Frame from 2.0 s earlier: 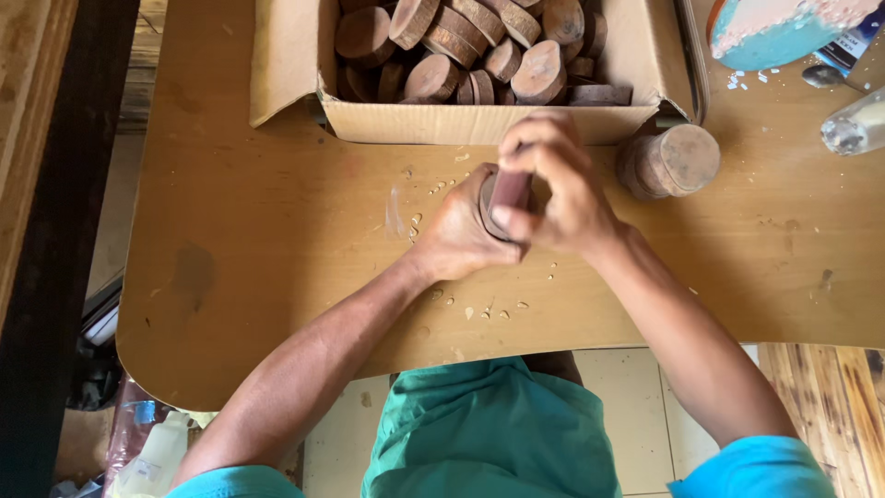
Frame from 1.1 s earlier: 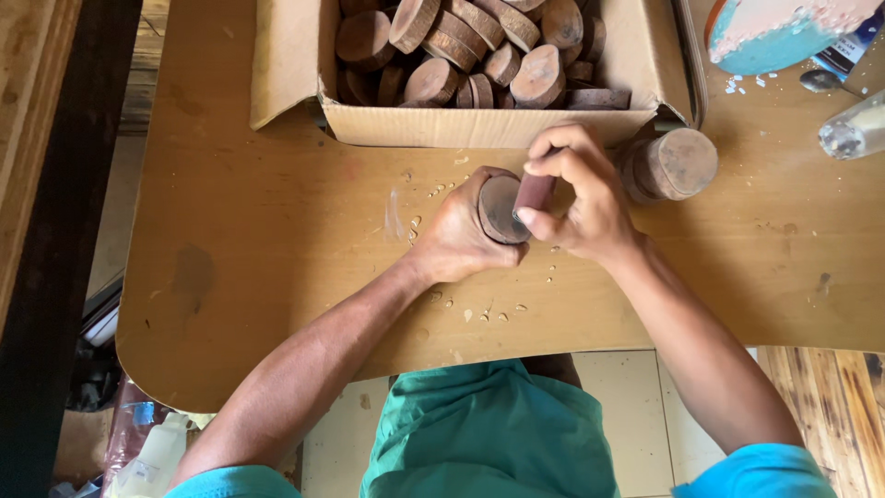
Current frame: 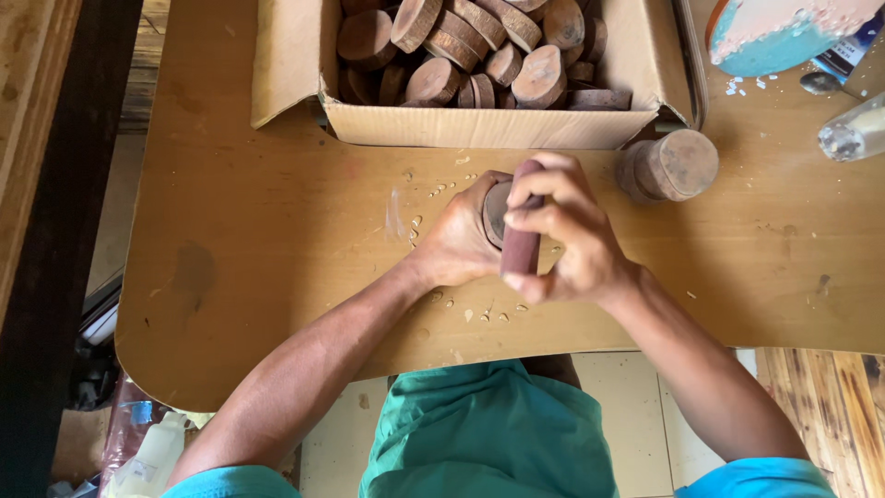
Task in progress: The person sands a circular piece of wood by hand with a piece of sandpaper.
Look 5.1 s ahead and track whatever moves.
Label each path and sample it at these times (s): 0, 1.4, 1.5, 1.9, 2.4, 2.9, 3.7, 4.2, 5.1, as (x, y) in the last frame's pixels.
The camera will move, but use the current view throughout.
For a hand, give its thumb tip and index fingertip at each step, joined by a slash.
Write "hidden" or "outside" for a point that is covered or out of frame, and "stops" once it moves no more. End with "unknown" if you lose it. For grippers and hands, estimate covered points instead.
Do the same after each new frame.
rolled maroon sandpaper: (523, 221) (507, 224) (514, 206) (507, 219) (513, 207) (521, 208) (524, 234) (510, 217) (501, 224)
right hand: (499, 277)/(507, 225) (484, 286)/(490, 232) (490, 246)/(500, 199) (487, 270)/(491, 213) (490, 243)/(499, 199) (498, 250)/(506, 202) (503, 295)/(510, 239) (485, 272)/(496, 223) (477, 285)/(485, 234)

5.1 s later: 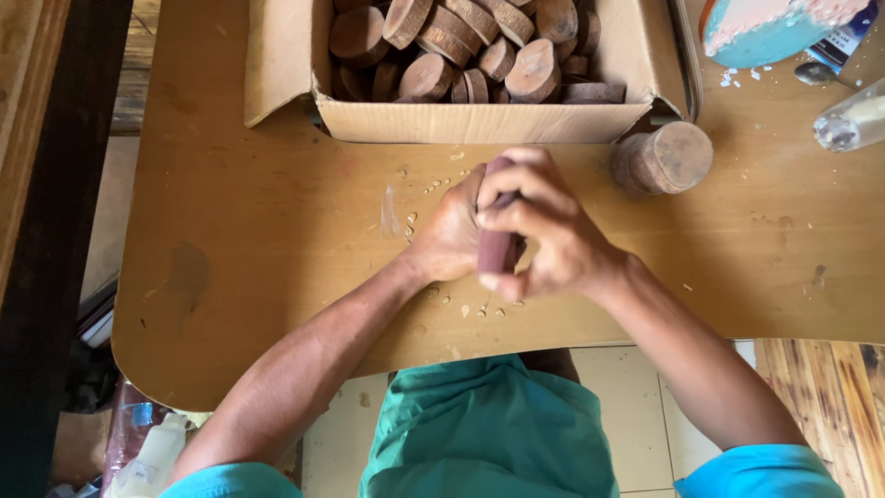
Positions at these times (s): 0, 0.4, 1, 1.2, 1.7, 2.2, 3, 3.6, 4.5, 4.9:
round wooden disc stack: (495, 209) (495, 206) (499, 206) (499, 205) (496, 206) (493, 206) (499, 206) (496, 206) (497, 192) (495, 189)
rolled maroon sandpaper: (498, 219) (506, 225) (529, 208) (532, 194) (505, 212) (492, 227) (517, 172) (507, 207) (546, 186) (541, 192)
left hand: (527, 249)/(511, 193) (519, 248)/(507, 180) (524, 255)/(511, 183) (518, 251)/(512, 184) (512, 259)/(506, 188) (526, 250)/(514, 201) (521, 249)/(511, 189) (515, 247)/(506, 186) (514, 237)/(510, 153) (518, 235)/(499, 149)
right hand: (474, 280)/(481, 229) (482, 286)/(491, 233) (505, 251)/(515, 206) (512, 228)/(520, 185) (483, 264)/(490, 212) (469, 281)/(476, 230) (499, 198)/(509, 161) (485, 247)/(499, 204) (531, 225)/(534, 173) (529, 228)/(531, 176)

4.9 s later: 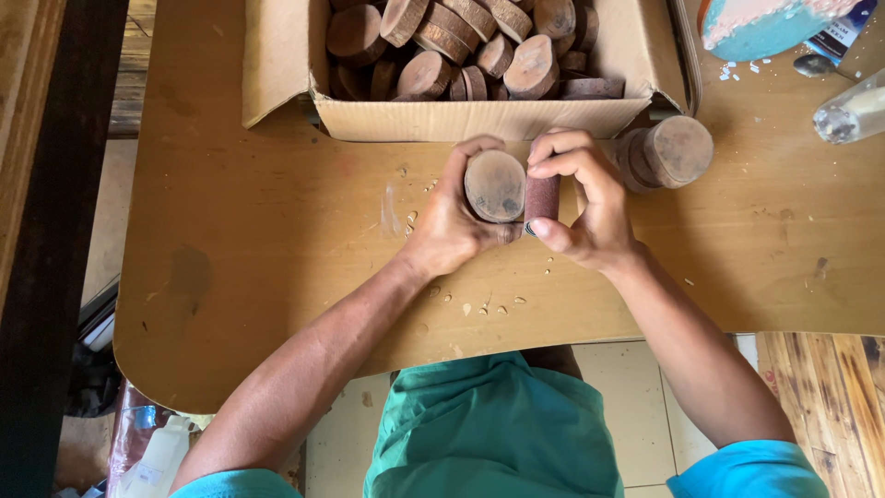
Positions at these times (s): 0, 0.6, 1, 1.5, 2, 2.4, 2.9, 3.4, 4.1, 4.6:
round wooden disc stack: (495, 187) (506, 185) (504, 186) (494, 190) (502, 201) stops
rolled maroon sandpaper: (542, 188) (551, 174) (555, 176) (537, 188) (546, 176) (548, 173) (551, 174) (544, 198) (543, 171) (524, 214)
left hand: (520, 232)/(499, 146) (522, 226)/(502, 147) (532, 233)/(507, 151) (522, 230)/(495, 162) (523, 238)/(506, 172) (529, 242)/(510, 177) (523, 242)/(509, 176) (523, 248)/(513, 179) (524, 243)/(511, 179) (530, 251)/(512, 181)
right hand: (531, 224)/(532, 173) (554, 185)/(548, 148) (566, 189)/(553, 153) (512, 218)/(535, 166) (524, 196)/(547, 163) (524, 185)/(545, 159) (531, 190)/(552, 163) (520, 222)/(540, 187) (527, 190)/(547, 159) (508, 291)/(507, 206)

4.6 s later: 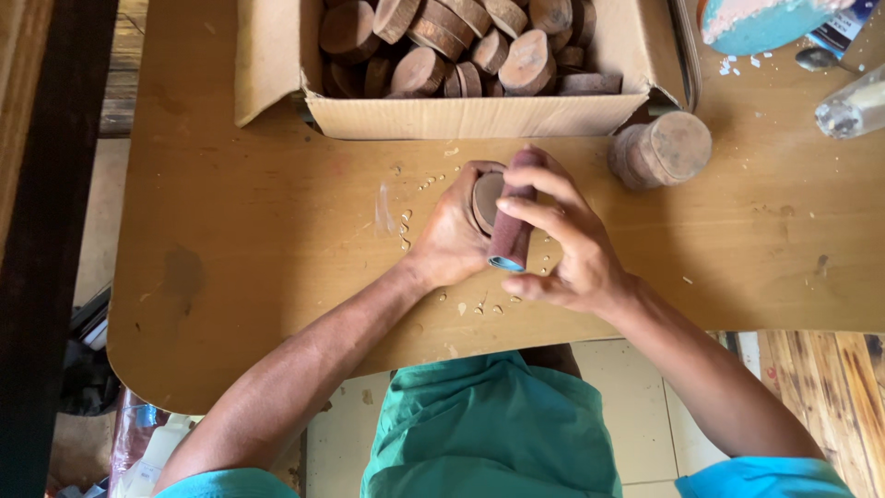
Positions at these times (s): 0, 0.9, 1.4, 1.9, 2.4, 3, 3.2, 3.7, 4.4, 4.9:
rolled maroon sandpaper: (516, 212) (522, 211) (511, 196) (526, 187) (538, 170) (547, 169) (534, 187) (536, 166) (517, 191) (511, 208)
right hand: (501, 291)/(499, 203) (509, 272)/(536, 202) (501, 253)/(526, 194) (514, 234)/(539, 182) (531, 204)/(552, 165) (532, 212)/(563, 169) (518, 234)/(546, 184) (526, 202)/(552, 162) (505, 240)/(528, 187) (496, 266)/(520, 206)

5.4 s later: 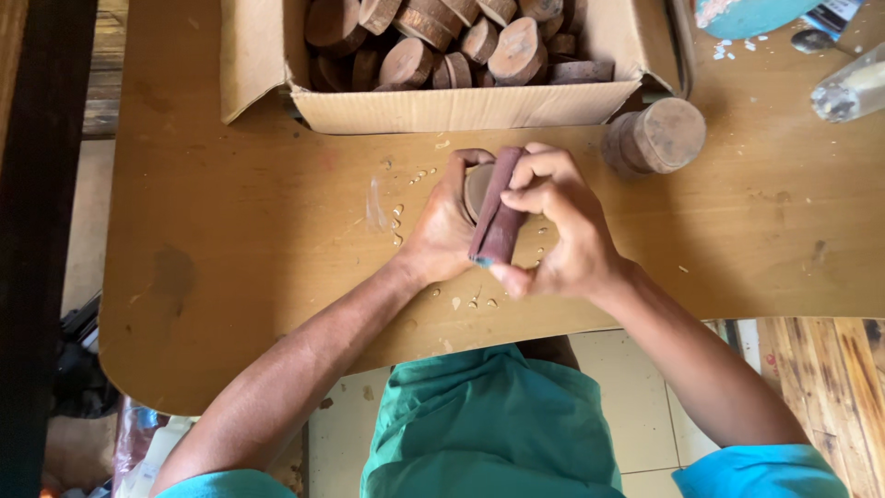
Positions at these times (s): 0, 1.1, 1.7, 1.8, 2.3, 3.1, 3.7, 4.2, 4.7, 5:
rolled maroon sandpaper: (499, 206) (529, 163) (551, 157) (554, 156) (528, 173) (531, 174) (519, 161) (532, 152) (542, 153) (511, 189)
left hand: (518, 243)/(493, 168) (510, 234)/(493, 166) (515, 235)/(497, 163) (517, 233)/(497, 163) (524, 240)/(495, 148) (517, 238)/(498, 142) (505, 240)/(510, 164) (507, 256)/(516, 173) (506, 250)/(519, 171) (509, 244)/(511, 163)
right hand: (486, 265)/(507, 203) (519, 205)/(544, 159) (533, 189)/(565, 151) (533, 184)/(567, 149) (516, 210)/(543, 162) (524, 208)/(546, 156) (505, 193)/(532, 146) (519, 179)/(545, 141) (530, 179)/(556, 143) (500, 224)/(522, 179)

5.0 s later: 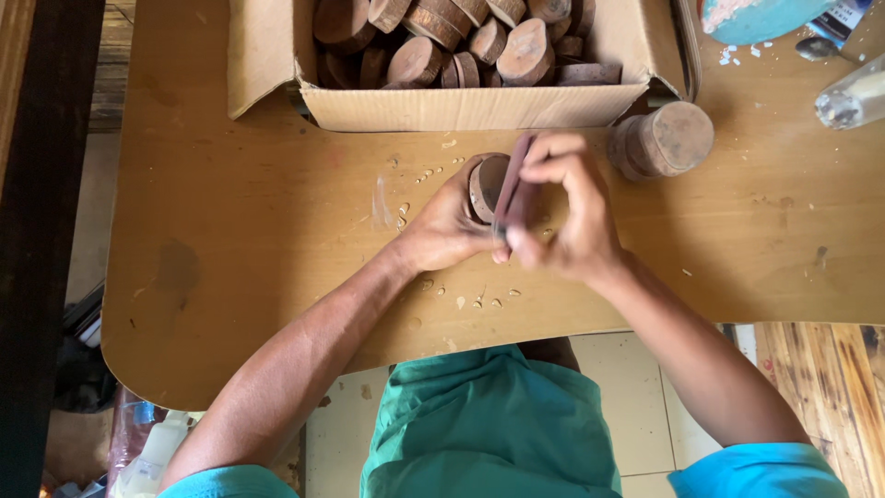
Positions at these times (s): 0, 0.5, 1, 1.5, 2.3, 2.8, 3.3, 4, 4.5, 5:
rolled maroon sandpaper: (517, 190) (530, 166) (534, 155) (535, 150) (520, 144) (515, 145) (509, 141) (498, 172) (525, 157) (537, 158)
left hand: (514, 245)/(517, 164) (510, 250)/(518, 176) (509, 251)/(519, 173) (511, 255)/(520, 172) (512, 258)/(521, 178) (513, 257)/(519, 181) (511, 254)/(519, 184) (514, 252)/(522, 182) (509, 258)/(522, 175) (508, 253)/(523, 171)
right hand: (505, 224)/(528, 180) (519, 200)/(544, 158) (526, 193)/(547, 144) (526, 186)/(547, 142) (510, 184)/(533, 138) (500, 191)/(526, 139) (491, 189)/(517, 135) (486, 231)/(506, 165) (508, 200)/(536, 153) (523, 199)/(550, 156)

